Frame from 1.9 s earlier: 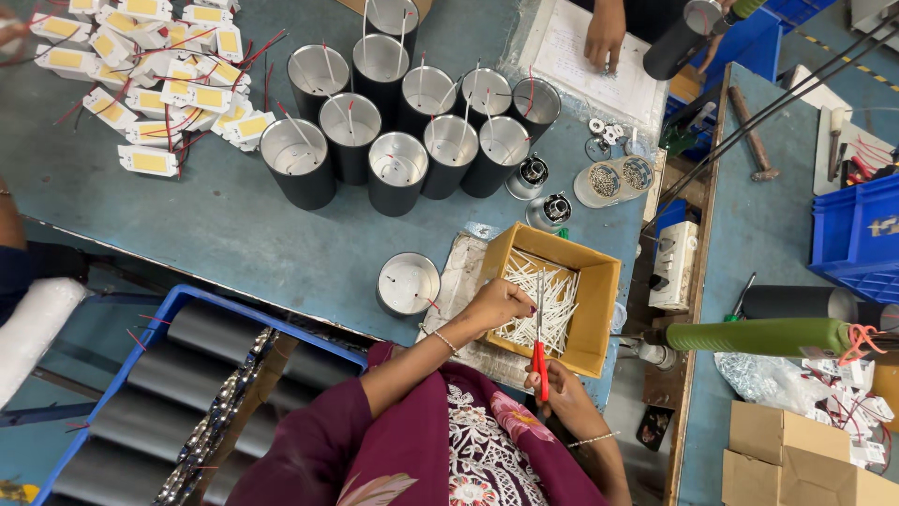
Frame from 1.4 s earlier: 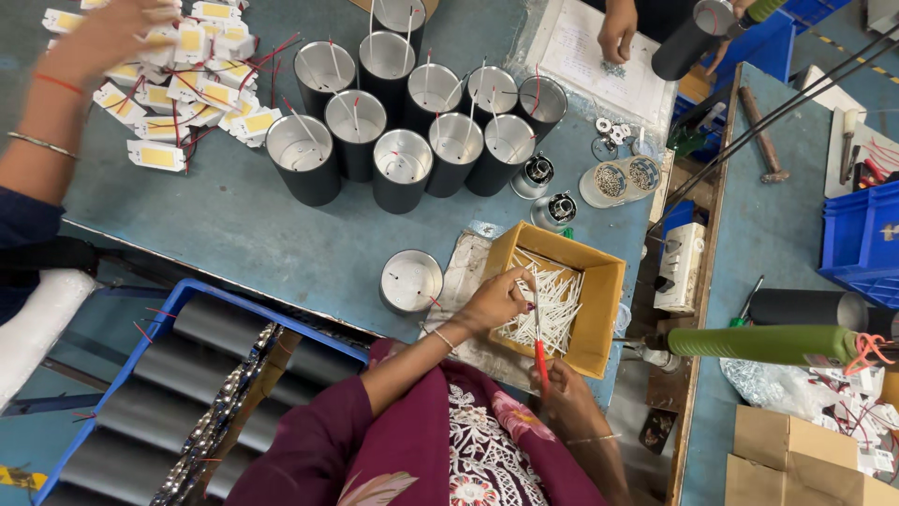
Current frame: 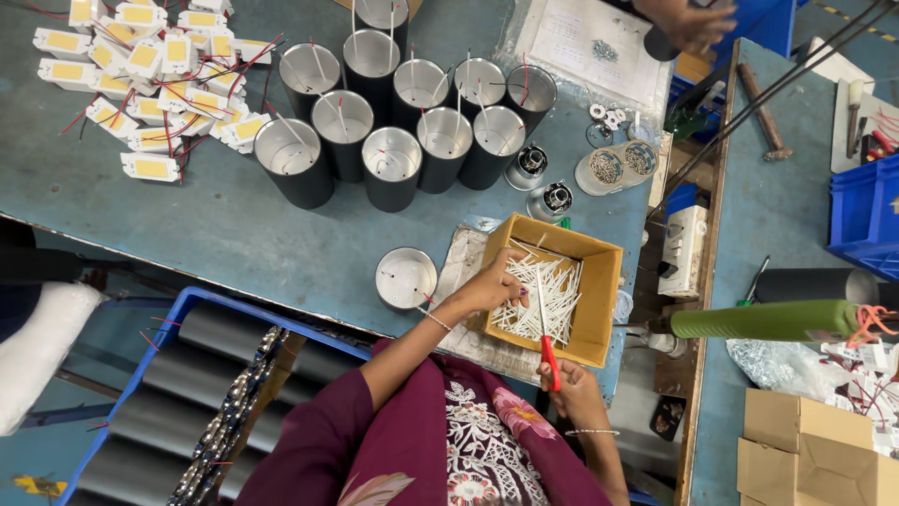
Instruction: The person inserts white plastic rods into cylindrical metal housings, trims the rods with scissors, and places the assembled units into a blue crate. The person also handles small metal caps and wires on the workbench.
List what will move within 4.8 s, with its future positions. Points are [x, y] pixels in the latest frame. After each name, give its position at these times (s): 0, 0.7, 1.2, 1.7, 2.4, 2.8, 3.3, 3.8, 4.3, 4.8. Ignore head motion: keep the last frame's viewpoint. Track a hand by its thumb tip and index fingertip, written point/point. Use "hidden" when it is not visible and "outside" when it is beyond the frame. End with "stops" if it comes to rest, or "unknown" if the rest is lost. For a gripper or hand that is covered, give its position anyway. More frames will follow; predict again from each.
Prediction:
red-handled scissors: [546, 342] [580, 329] [577, 330] [560, 343] [554, 355] [575, 341] [584, 330] [590, 326] [594, 324] [599, 323]
yellow bin of white rods: [551, 290] [551, 290] [547, 289] [543, 303] [544, 307] [551, 300] stops
left hand: [521, 289]/[523, 260] [516, 294]/[521, 261] [540, 344]/[526, 331] [518, 367]/[515, 356] [524, 371]/[522, 354] [529, 359]/[533, 346] [515, 307]/[525, 310] [542, 300]/[542, 289] [535, 303]/[527, 303] [543, 282]/[539, 285]
right hand: [544, 369]/[542, 375] [585, 356]/[590, 365] [580, 356]/[584, 363] [568, 369]/[571, 373] [566, 388]/[580, 396] [580, 373]/[582, 380] [587, 358]/[585, 365] [590, 352]/[588, 362] [595, 351]/[593, 362] [598, 351]/[594, 359]

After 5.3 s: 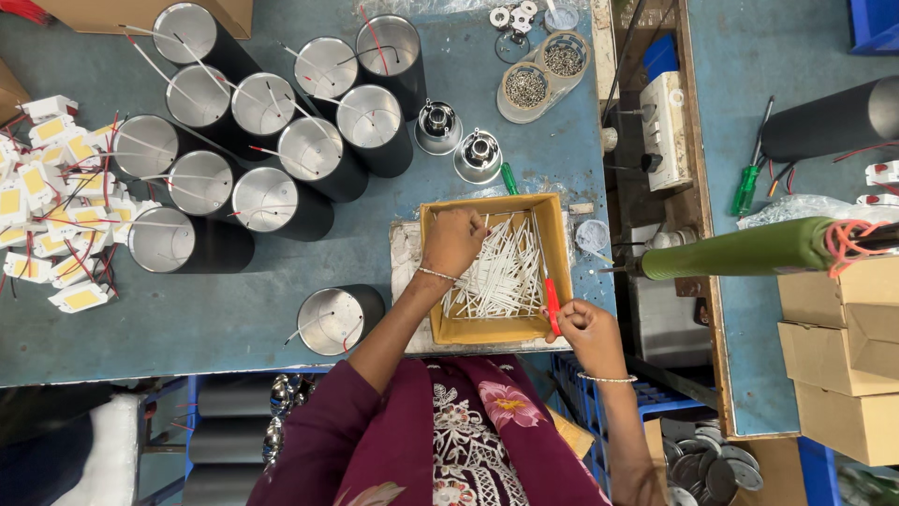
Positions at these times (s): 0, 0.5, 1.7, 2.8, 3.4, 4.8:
left hand: [486, 229]/[481, 233] [480, 236]/[479, 233] [475, 238]/[480, 231] [497, 299]/[488, 290] [514, 288]/[491, 244] [488, 278]/[502, 275]

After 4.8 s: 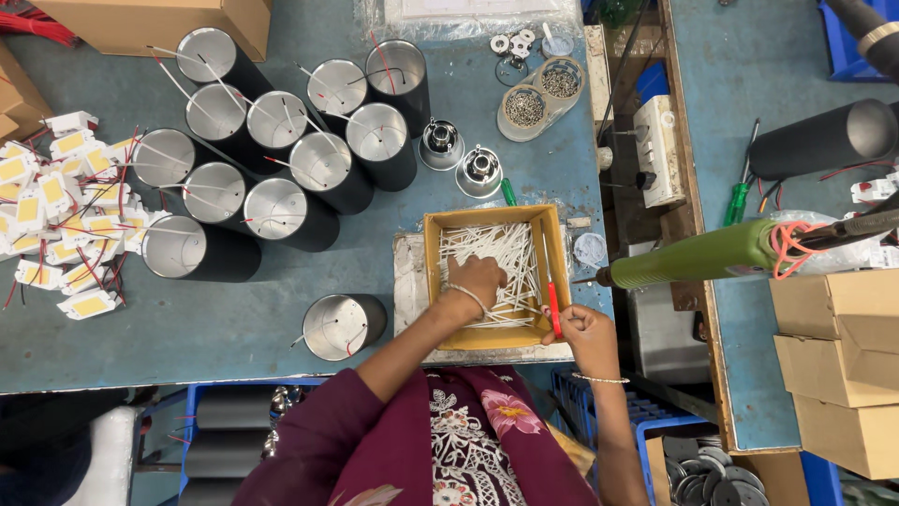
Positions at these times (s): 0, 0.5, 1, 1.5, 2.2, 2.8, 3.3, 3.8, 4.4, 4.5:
red-handled scissors: [552, 287] [553, 286] [552, 288] [556, 297] [555, 308] [558, 304] [559, 302] [567, 321] [518, 338] [511, 346]
thin white rod: hidden hidden hidden hidden hidden hidden hidden [491, 283] [460, 301] [455, 302]
left hand: [487, 288]/[500, 286] [485, 302]/[485, 299] [492, 274]/[498, 273] [468, 266]/[477, 264] [511, 274]/[499, 270] [477, 292]/[476, 301] [529, 262]/[510, 265] [493, 280]/[501, 284] [458, 290]/[464, 302] [449, 290]/[455, 301]
right hand: [557, 315]/[553, 325] [550, 313]/[554, 331] [550, 311]/[552, 329] [558, 329]/[555, 333] [552, 339]/[549, 344] [558, 338]/[553, 342] [559, 334]/[554, 341] [564, 346]/[555, 356] [509, 383]/[500, 342] [502, 395]/[494, 353]

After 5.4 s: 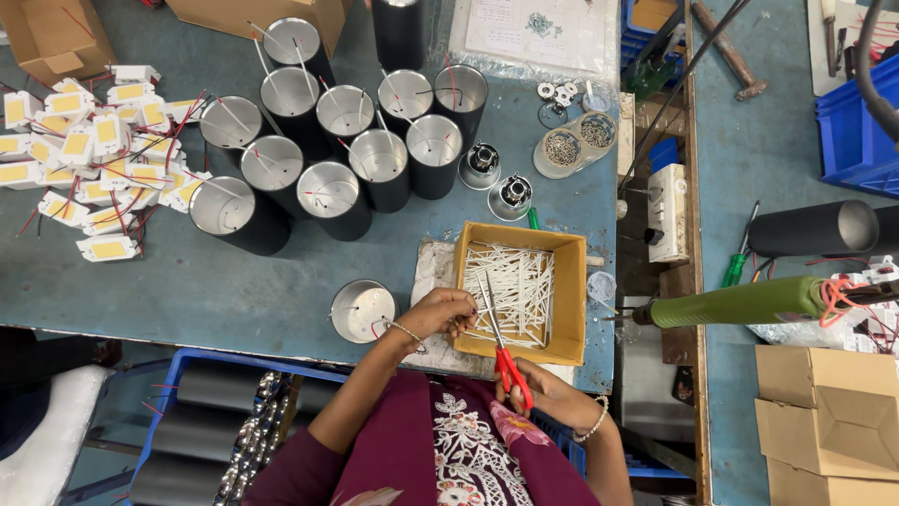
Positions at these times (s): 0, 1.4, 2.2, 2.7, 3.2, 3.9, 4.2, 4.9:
red-handled scissors: [501, 351] [495, 351] [489, 319] hidden hidden hidden hidden hidden
thin white rod: [479, 312] [473, 303] [487, 343] [420, 325] [409, 306] [394, 290] [396, 291] [386, 295]
left hand: [472, 307]/[473, 319] [471, 302]/[471, 316] [475, 347]/[485, 349] [370, 342]/[358, 326] [368, 311]/[365, 296] [387, 305]/[392, 298] [387, 306]/[392, 299] [383, 315]/[378, 284]
right hand: [511, 397]/[494, 375] [504, 383]/[494, 378] [504, 344]/[509, 311] [424, 325]/[418, 302] [417, 312]/[426, 306] [407, 275]/[415, 273] [407, 275]/[415, 273] [399, 294]/[396, 281]

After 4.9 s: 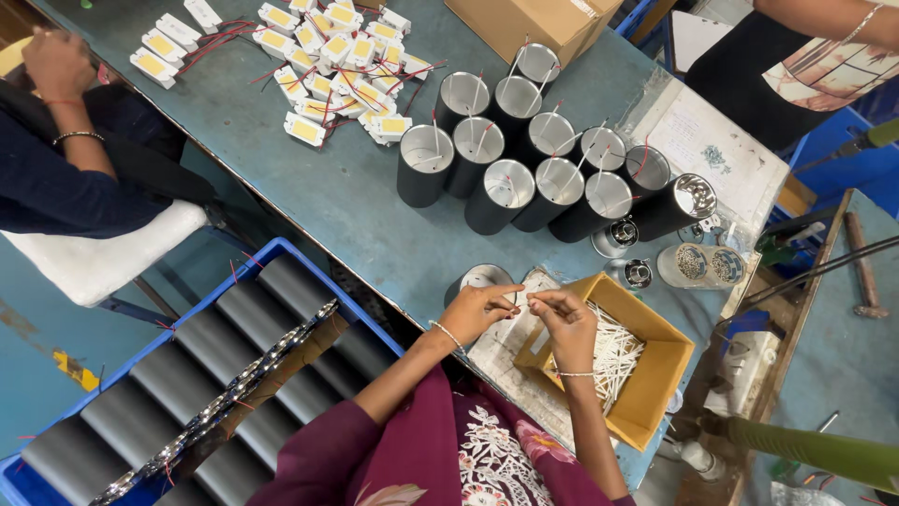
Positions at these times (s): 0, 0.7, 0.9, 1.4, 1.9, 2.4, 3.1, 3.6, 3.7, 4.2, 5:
black cylindrical metal housing: [479, 290] [479, 290] [479, 290] [484, 301] [465, 225] [459, 220] stops
black cylindrical metal housing: hidden hidden hidden hidden hidden hidden hidden [223, 458] [224, 454] [181, 422] [513, 246]
black cylindrical metal housing: hidden hidden hidden hidden hidden [287, 433] [287, 433] [297, 428] [296, 427] [282, 405] [551, 280]
left hand: [512, 312]/[524, 285] [515, 308]/[513, 299] [515, 309]/[517, 303] [552, 490]/[580, 467] outside outside [250, 372]/[237, 388] [277, 411]/[263, 411] [276, 408]/[265, 410] [280, 423]/[273, 427] [498, 289]/[493, 285]
right hand: [535, 304]/[537, 292] [527, 306]/[526, 302] [528, 304]/[528, 304] [515, 303]/[508, 311] [482, 237]/[477, 242] [483, 254]/[472, 255] [421, 312]/[426, 320] [419, 317]/[427, 326] [417, 317]/[425, 325] [401, 349]/[397, 336] [539, 311]/[541, 294]

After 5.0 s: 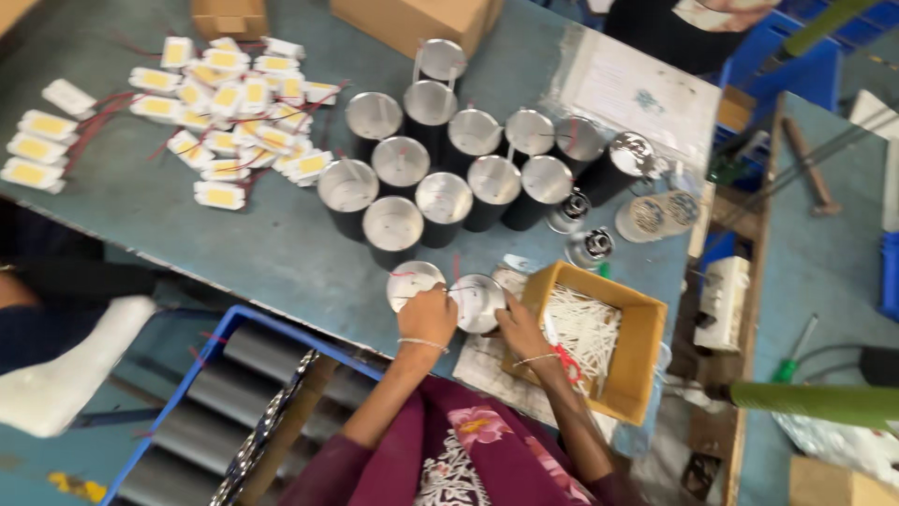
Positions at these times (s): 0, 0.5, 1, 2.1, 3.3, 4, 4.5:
yellow bin of white rods: [584, 340] [584, 340] [584, 340] [580, 341] [413, 158] stops
black cylindrical metal housing: [416, 290] [417, 282] [354, 280] stops
black cylindrical metal housing: [476, 304] [518, 286] stops
black cylindrical metal housing: [576, 145] [576, 145] [576, 145] [576, 145] [571, 145] [636, 139] [534, 289]
left hand: [448, 299]/[444, 295] [450, 296]/[445, 263] [461, 295]/[445, 288] [398, 280]/[387, 285] [377, 291]/[367, 270] [509, 292]/[513, 281] [557, 304]/[539, 243]
right hand: [497, 307]/[496, 288] [570, 339]/[589, 346] [604, 329]/[600, 330] [631, 372]/[641, 374] [589, 159]/[594, 127] [642, 177]/[660, 174] [577, 297]/[556, 310]

